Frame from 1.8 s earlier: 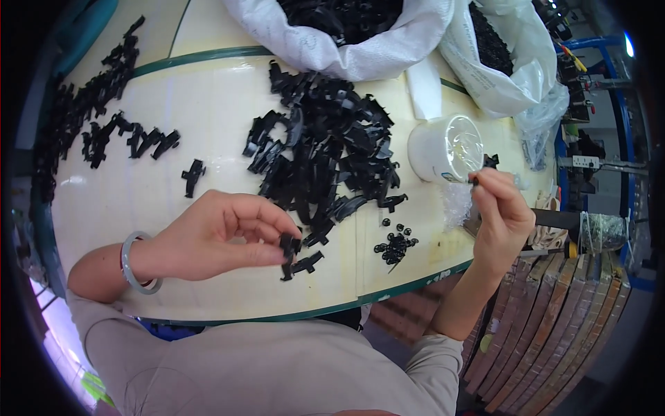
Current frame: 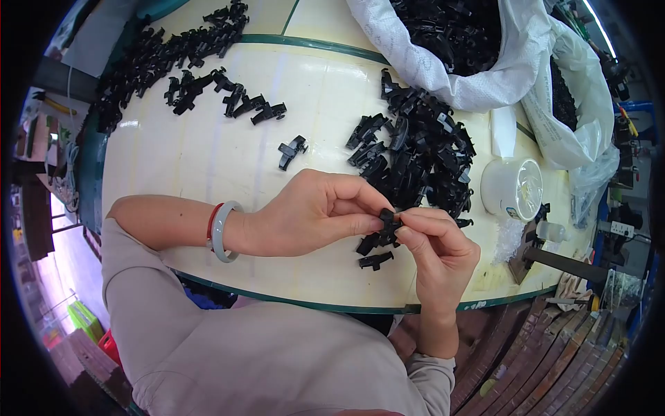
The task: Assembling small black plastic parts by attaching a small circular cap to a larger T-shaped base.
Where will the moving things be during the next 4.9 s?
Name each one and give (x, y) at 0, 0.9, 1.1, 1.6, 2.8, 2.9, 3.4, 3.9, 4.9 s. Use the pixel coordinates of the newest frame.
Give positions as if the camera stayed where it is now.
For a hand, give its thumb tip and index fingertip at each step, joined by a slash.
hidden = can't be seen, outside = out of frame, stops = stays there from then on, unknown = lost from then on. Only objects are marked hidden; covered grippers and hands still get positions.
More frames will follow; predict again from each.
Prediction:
black T-shaped plastic base: (387, 226) (318, 178) (291, 144) (300, 141) stops
black T-shaped plastic base: (368, 243) (368, 243) (368, 243) (368, 243) (368, 254) (370, 249) (369, 254) (370, 251) (382, 233)
small round black cap: hidden hidden hidden (486, 248) (500, 253) (502, 252) (534, 227) (534, 202) (493, 229)
left hand: (371, 226)/(389, 214) (308, 186)/(322, 160) (276, 152)/(288, 128) (345, 218)/(365, 205) (354, 253)/(368, 243) (354, 250)/(370, 240) (358, 252)/(368, 245) (356, 250)/(366, 244) (377, 234)/(390, 222)
right hand: (399, 233)/(403, 218) (465, 242)/(477, 224) (481, 248)/(487, 238) (483, 253)/(486, 248) (496, 261)/(506, 249) (495, 259)/(507, 245) (527, 234)/(539, 227) (535, 214)/(542, 202) (490, 236)/(500, 229)

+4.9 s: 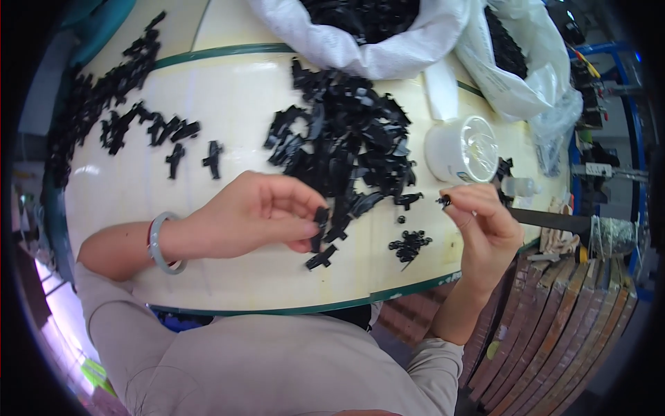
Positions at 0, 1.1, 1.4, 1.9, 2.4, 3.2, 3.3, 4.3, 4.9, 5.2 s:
black T-shaped plastic base: (319, 229) (329, 222) (329, 224) (299, 225) (233, 183) stops
black T-shaped plastic base: (321, 257) (321, 257) (321, 257) (321, 257) (321, 257) (335, 272) (334, 271) (325, 270) (326, 267) (328, 262)
small round black cap: (444, 201) (341, 211) (340, 212) hidden hidden hidden hidden hidden hidden hidden
small round black cap: (401, 219) (401, 219) (401, 219) (401, 219) (397, 219) (417, 212) (425, 211) (442, 220) (486, 182) (479, 153)
left hand: (312, 231)/(326, 215) (318, 220)/(333, 210) (318, 222)/(333, 211) (291, 223)/(303, 209) (207, 185)/(208, 159) (312, 266)/(322, 261) (310, 267)/(321, 264) (314, 276)/(337, 258) (314, 271)/(332, 255) (318, 265)/(333, 253)
right hand: (443, 209)/(451, 200) (352, 219)/(352, 208) (353, 218)/(349, 211) (337, 233)/(331, 214) (416, 230)/(415, 218) (421, 219)/(425, 213) (427, 218)/(431, 213) (444, 225)/(446, 211) (485, 191)/(494, 181) (487, 160)/(491, 152)

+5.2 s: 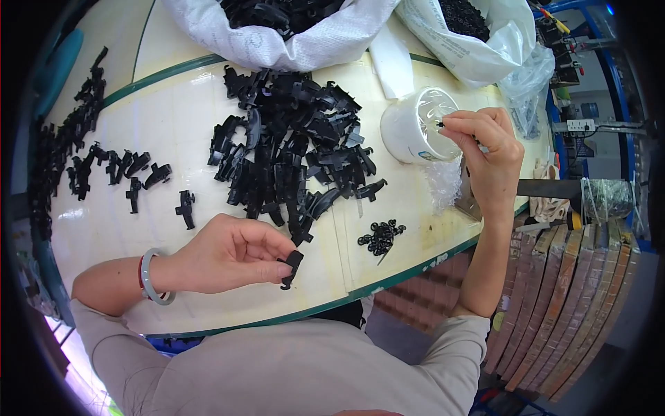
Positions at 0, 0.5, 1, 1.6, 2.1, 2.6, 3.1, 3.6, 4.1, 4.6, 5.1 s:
black T-shaped plastic base: (291, 269) (293, 254) (294, 239) (292, 240) (246, 230) (166, 198) hidden hidden hidden hidden hidden
black T-shaped plastic base: hidden hidden hidden hidden hidden hidden hidden (233, 188) (250, 229) (261, 228) (247, 228)
black T-shaped plastic base: hidden hidden hidden hidden hidden hidden hidden (238, 202) (173, 189) stops
small round black cap: (441, 125) (429, 172) (323, 221) (305, 226) hidden hidden hidden hidden hidden hidden hidden
left hand: (283, 274)/(297, 259) (284, 257)/(296, 242) (287, 239)/(302, 227) (288, 240)/(302, 230) (235, 240)/(243, 223) (145, 206)/(143, 186) (239, 205)/(238, 177) (211, 195)/(230, 180) (230, 224)/(253, 225) (243, 228)/(261, 216) (229, 232)/(237, 219)
right hand: (450, 131)/(453, 122) (430, 182)/(436, 167) (332, 229)/(334, 214) (320, 235)/(313, 223) (373, 225)/(382, 204) (387, 230)/(389, 218) (380, 231)/(380, 221) (383, 241)/(379, 229) (418, 216)/(415, 204) (433, 203)/(431, 187) (434, 211)/(438, 193)

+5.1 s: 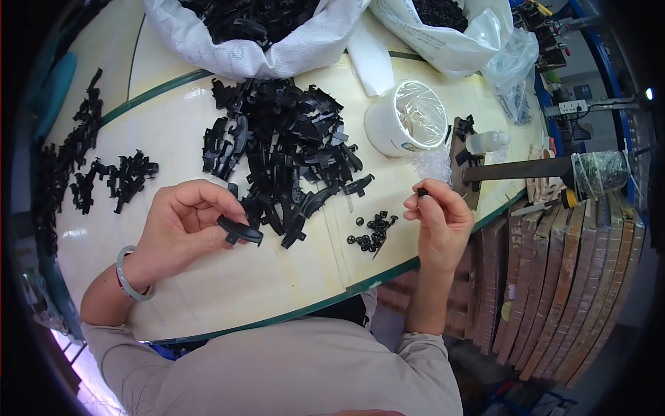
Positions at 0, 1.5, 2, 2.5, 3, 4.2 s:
black T-shaped plastic base: (240, 231) (240, 223) (239, 219) (247, 217) (259, 212) (261, 226)
small round black cap: (422, 192) (334, 199) (316, 209) (299, 225) (292, 229) (300, 218)
left hand: (224, 236)/(230, 222) (237, 238)/(252, 230) (249, 241)/(255, 180) (250, 236)/(258, 181) (240, 217)/(254, 162) (256, 238)/(274, 211)
right hand: (422, 200)/(424, 182) (344, 205)/(331, 191) (323, 215)/(310, 201) (308, 230)/(292, 214) (301, 235)/(284, 215) (310, 224)/(294, 206)

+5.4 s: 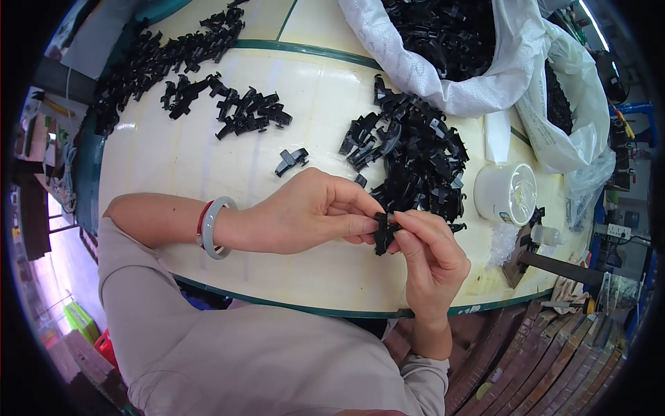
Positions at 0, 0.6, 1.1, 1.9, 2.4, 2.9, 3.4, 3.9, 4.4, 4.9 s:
black T-shaped plastic base: (382, 233) (384, 232) (377, 228) (284, 170) hidden hidden hidden hidden (272, 155) (272, 155)
black T-shaped plastic base: (291, 160) (291, 160) (291, 160) (275, 138) hidden hidden hidden hidden (280, 131) (280, 131)
black T-shaped plastic base: hidden hidden hidden (348, 190) (348, 190) (323, 166) (301, 145) (321, 190) (331, 227) (337, 224)
small round black cap: hidden hidden hidden (453, 260) (486, 250) hidden hidden hidden (485, 266) (526, 203)
left hand: (369, 226)/(382, 222) (370, 226)/(382, 220) (364, 229)/(375, 224) (267, 164)/(274, 156) (312, 198)/(330, 161) (316, 164)/(339, 153) (296, 150)/(314, 142) (312, 192)/(337, 189) (327, 220)/(359, 216) (336, 222)/(363, 211)
right hand: (398, 233)/(397, 214) (397, 232)/(396, 214) (381, 237)/(387, 218) (460, 264)/(463, 262) (493, 255)/(490, 244) (472, 242)/(471, 239) (465, 231)/(469, 227) (468, 240)/(473, 234) (478, 272)/(491, 267) (529, 215)/(536, 208)

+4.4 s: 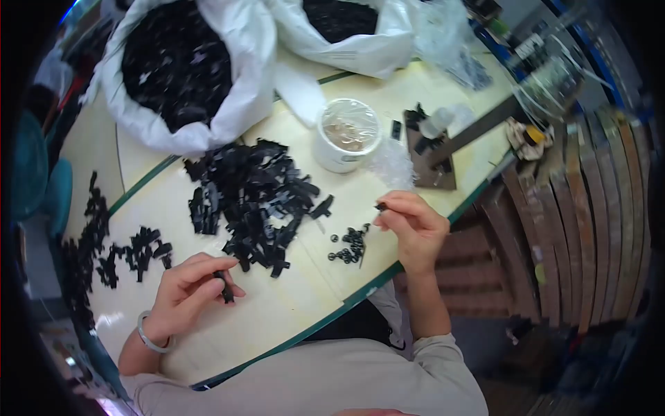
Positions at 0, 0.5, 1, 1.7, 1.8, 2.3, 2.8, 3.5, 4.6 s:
black T-shaped plastic base: (224, 286) (229, 280) (234, 279) (242, 261) (248, 260) (242, 268) (246, 266) (246, 266) (188, 266)
small round black cap: (380, 207) (362, 125) (352, 127) (272, 238) (269, 241) (265, 255) (250, 256) (247, 255) hidden
left hand: (217, 284)/(234, 265) (225, 281)/(239, 258) (229, 281)/(241, 262) (233, 267)/(252, 255) (233, 268)/(250, 254) (238, 278)/(250, 262) (236, 271)/(250, 257) (237, 269)/(251, 260) (181, 273)/(182, 259)
right hand: (381, 216)/(385, 203) (376, 130)/(374, 120) (366, 127)/(361, 120) (282, 244)/(269, 232) (280, 246)/(267, 234) (273, 260)/(261, 247) (264, 260)/(251, 251) (262, 259)/(247, 252) (365, 234)/(358, 220)

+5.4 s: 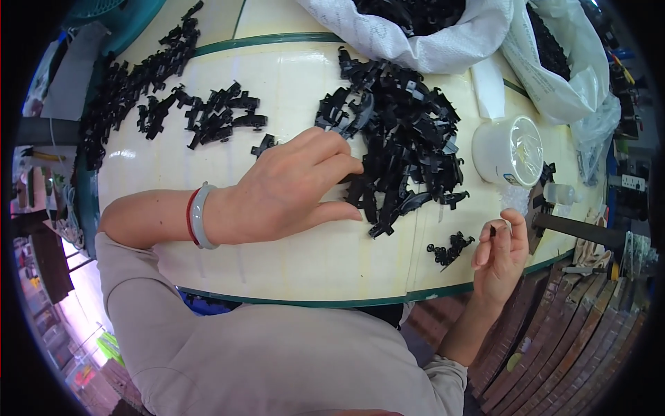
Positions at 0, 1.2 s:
black T-shaped plastic base: (351, 181) (345, 221)
small round black cap: (492, 231) (490, 206)
left hand: (346, 216)/(356, 175) (346, 247)/(336, 231)
right hand: (502, 231)/(498, 224) (494, 214)/(494, 196)

